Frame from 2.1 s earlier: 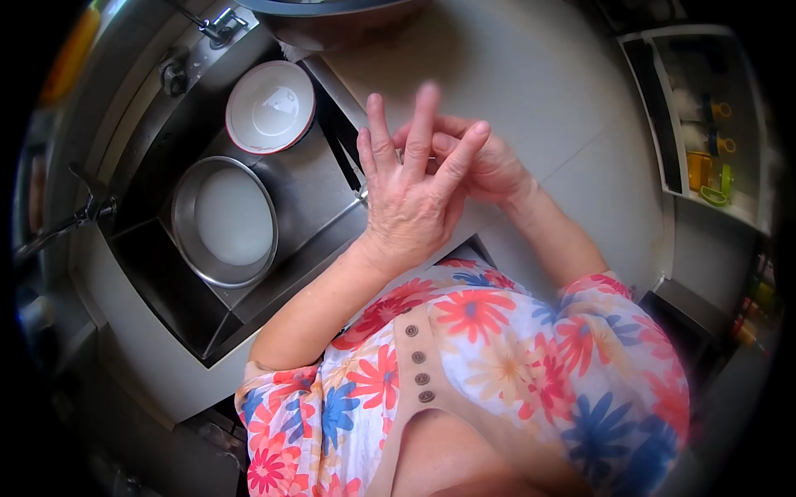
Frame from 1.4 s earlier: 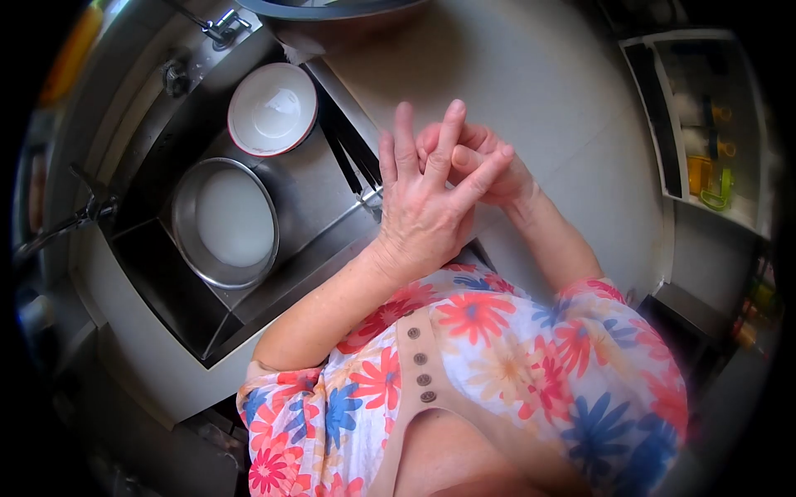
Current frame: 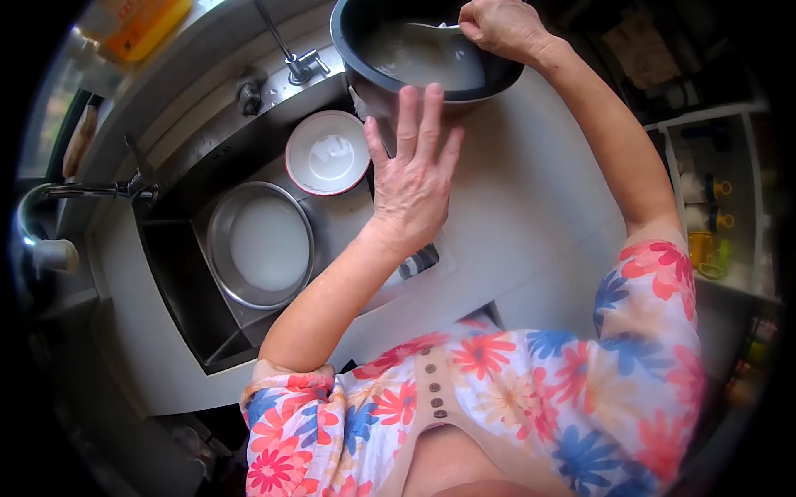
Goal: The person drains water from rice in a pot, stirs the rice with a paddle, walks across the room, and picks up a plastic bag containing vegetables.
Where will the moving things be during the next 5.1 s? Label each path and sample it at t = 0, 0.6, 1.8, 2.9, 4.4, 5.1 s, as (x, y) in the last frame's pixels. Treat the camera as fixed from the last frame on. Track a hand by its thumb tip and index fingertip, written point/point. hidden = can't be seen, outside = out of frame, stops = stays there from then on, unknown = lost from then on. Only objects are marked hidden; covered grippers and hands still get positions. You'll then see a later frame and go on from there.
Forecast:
white rice paddle: (435, 29) (441, 81) (470, 72) (470, 72) (470, 72) hidden
small chrome faucet lever: (321, 63) (321, 63) (321, 63) (321, 63) (287, 43) hidden
left hand: (432, 177)/(456, 135) (415, 178)/(435, 151) (438, 230)/(460, 209) (416, 272)/(450, 262) (272, 43)/(286, 44) (422, 291)/(444, 282)
right hand: (461, 31)/(470, 32) (453, 73)/(456, 70) (459, 193)/(464, 201) (439, 236)/(426, 217) (431, 214)/(418, 189) (432, 268)/(419, 255)

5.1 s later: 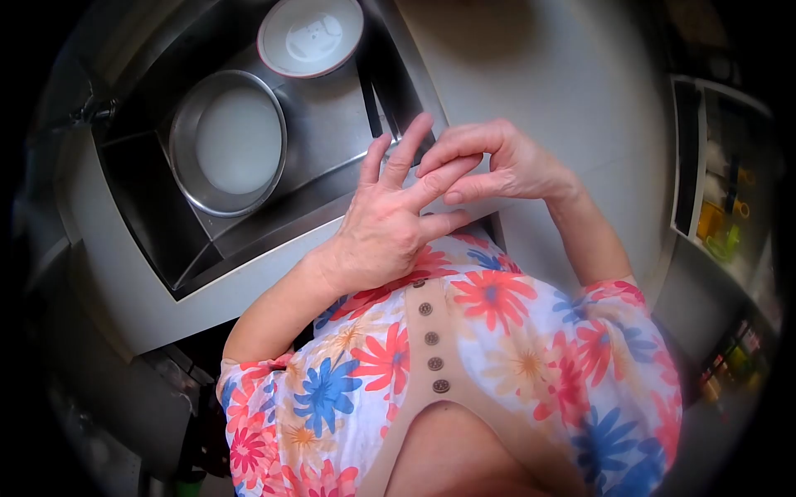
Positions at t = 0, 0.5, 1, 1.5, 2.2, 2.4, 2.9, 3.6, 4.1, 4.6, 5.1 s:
left hand: (426, 230)/(463, 219) (439, 236)/(481, 236) (489, 200)/(549, 194) (468, 172)/(517, 153) (446, 157)/(479, 83) (447, 155)/(478, 80) (453, 110)/(455, 63) (418, 138)/(443, 74) (441, 143)/(470, 73) (445, 146)/(473, 77) (448, 151)/(482, 88)
right hand: (448, 197)/(427, 172) (454, 197)/(457, 177) (506, 172)/(486, 150) (501, 133)/(483, 111) unknown

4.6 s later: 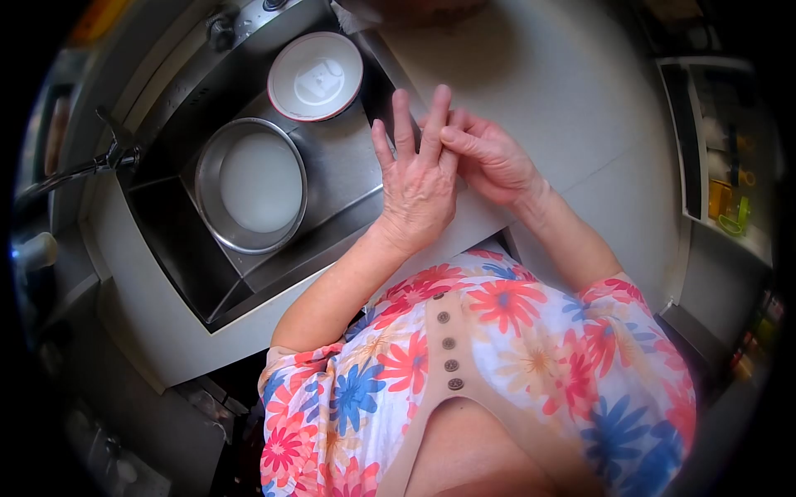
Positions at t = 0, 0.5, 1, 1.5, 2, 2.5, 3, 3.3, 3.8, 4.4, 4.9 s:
dark rice cooker pot: (410, 10) (410, 10) (410, 10) (410, 10) (410, 10) (410, 10) (410, 10) (410, 10) (410, 10) (410, 10) outside
left hand: (442, 170)/(456, 111) (445, 173)/(464, 120) (439, 182)/(465, 133) (436, 185)/(463, 140) (435, 185)/(472, 139) (442, 189)/(475, 163) (464, 216)/(503, 193) (471, 211)/(506, 190) (480, 249)/(520, 220) (461, 227)/(506, 176) outside
right hand: (450, 123)/(427, 122) (444, 140)/(426, 134) (442, 149)/(427, 148) (439, 149)/(430, 159) (443, 148)/(428, 155) (473, 128)/(436, 119) (467, 135)/(442, 117) (469, 144)/(450, 138) (467, 163)/(444, 146) (474, 117)/(469, 130) outside

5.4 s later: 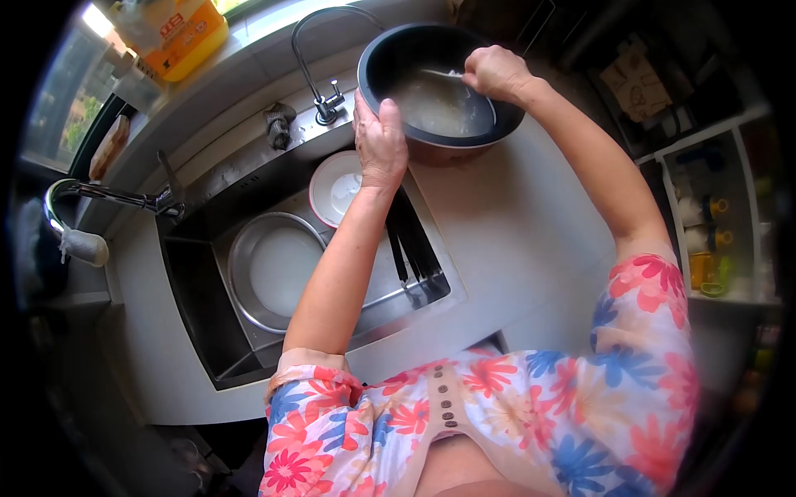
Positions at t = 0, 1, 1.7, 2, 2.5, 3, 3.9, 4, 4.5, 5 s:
dark rice cooker pot: (440, 89) (440, 94) (435, 94) (433, 96) (433, 97) (431, 106) stops
white rice paddle: (445, 77) (443, 79) (443, 129) (437, 95) (448, 122) (438, 120) (440, 130) (439, 119) stops
left hand: (389, 99)/(364, 83) (383, 108)/(366, 91) (380, 108)/(363, 91) (378, 110)/(361, 94) (380, 111)/(353, 95) (434, 157)/(394, 106) (427, 177)/(394, 119) (419, 181)/(399, 121) (403, 185)/(404, 126) (405, 192)/(406, 129)
right hand: (466, 81)/(470, 78) (467, 81)/(472, 78) (460, 121)/(468, 127) (454, 91)/(462, 89) (462, 115)/(471, 118) (454, 110)/(462, 111) (452, 123)/(460, 123) (457, 113)/(463, 111) stops

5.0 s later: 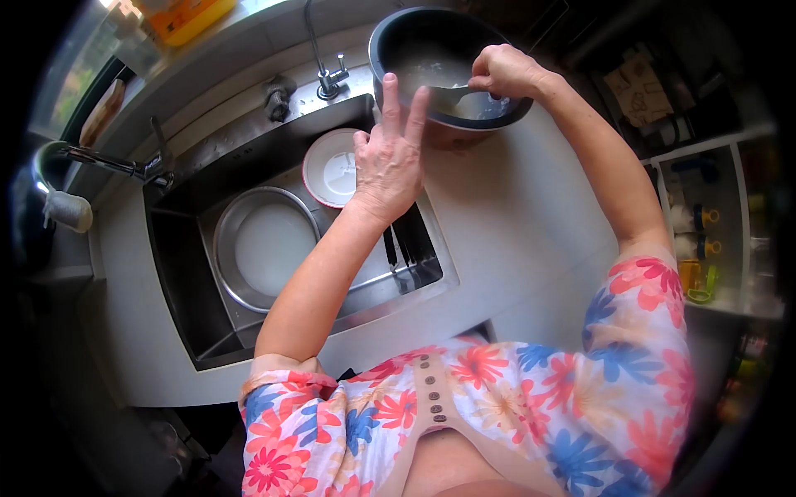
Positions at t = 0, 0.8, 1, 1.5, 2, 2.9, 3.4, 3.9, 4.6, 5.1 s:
dark rice cooker pot: (450, 75) (450, 75) (450, 75) (438, 65) (429, 85) (219, 336) (230, 342) (236, 347) (244, 313) (210, 320)
white rice paddle: (453, 93) (463, 48) (469, 37) (501, 26) (534, 23) (211, 256) (212, 274) (215, 286) (264, 219) (228, 218)
left hand: (410, 160)/(420, 90) (405, 134)/(364, 92) (400, 100)/(360, 84) (401, 86)/(382, 76) (385, 119)/(377, 106) (227, 354)/(229, 342) (238, 358)/(240, 352) (242, 363)/(245, 357) (241, 345)/(239, 333) (204, 356)/(201, 341)
right hand: (473, 84)/(479, 86) (501, 56)/(506, 61) (509, 55)/(512, 57) (513, 64)/(526, 76) (506, 82)/(516, 81) (219, 340)/(222, 339) (223, 345)/(225, 346) (227, 351)/(229, 351) (257, 318)/(264, 317) (221, 333)/(227, 335)

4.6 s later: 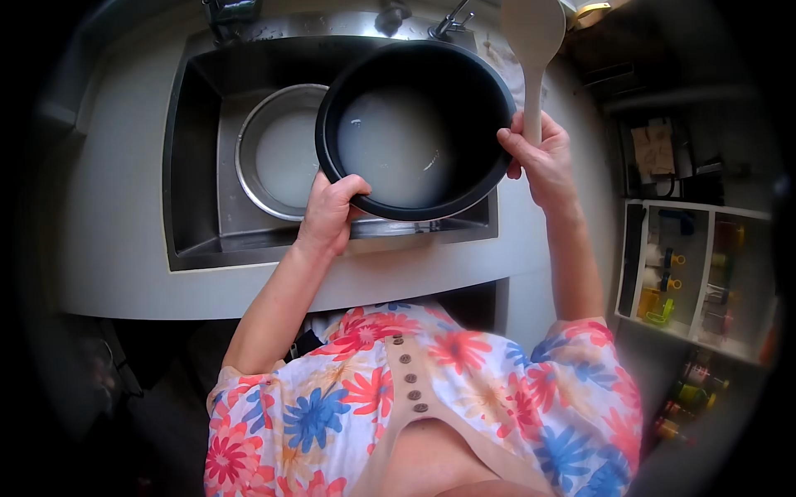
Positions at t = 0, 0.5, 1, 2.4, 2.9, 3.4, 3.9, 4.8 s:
dark rice cooker pot: (415, 130) (416, 96) (618, 76) (631, 113) (631, 113) (631, 113) (631, 113) hidden
white rice paddle: (534, 52) (577, 28) (673, 96) hidden (672, 188) (672, 188) (672, 188) hidden
left hand: (365, 183)/(365, 165) (346, 153)/(344, 129) (617, 78)/(602, 52) (641, 204)/(636, 175) (629, 295)/(630, 267) (600, 365)/(602, 347) (573, 447)/(580, 432) (446, 483)/(449, 473)
right hand: (500, 130)/(514, 132) (535, 101)/(550, 106) (658, 116)/(661, 120) (685, 134)/(681, 127) (596, 363)/(593, 359) (578, 404)/(574, 401) (532, 464)/(529, 463) (433, 490)/(433, 484)

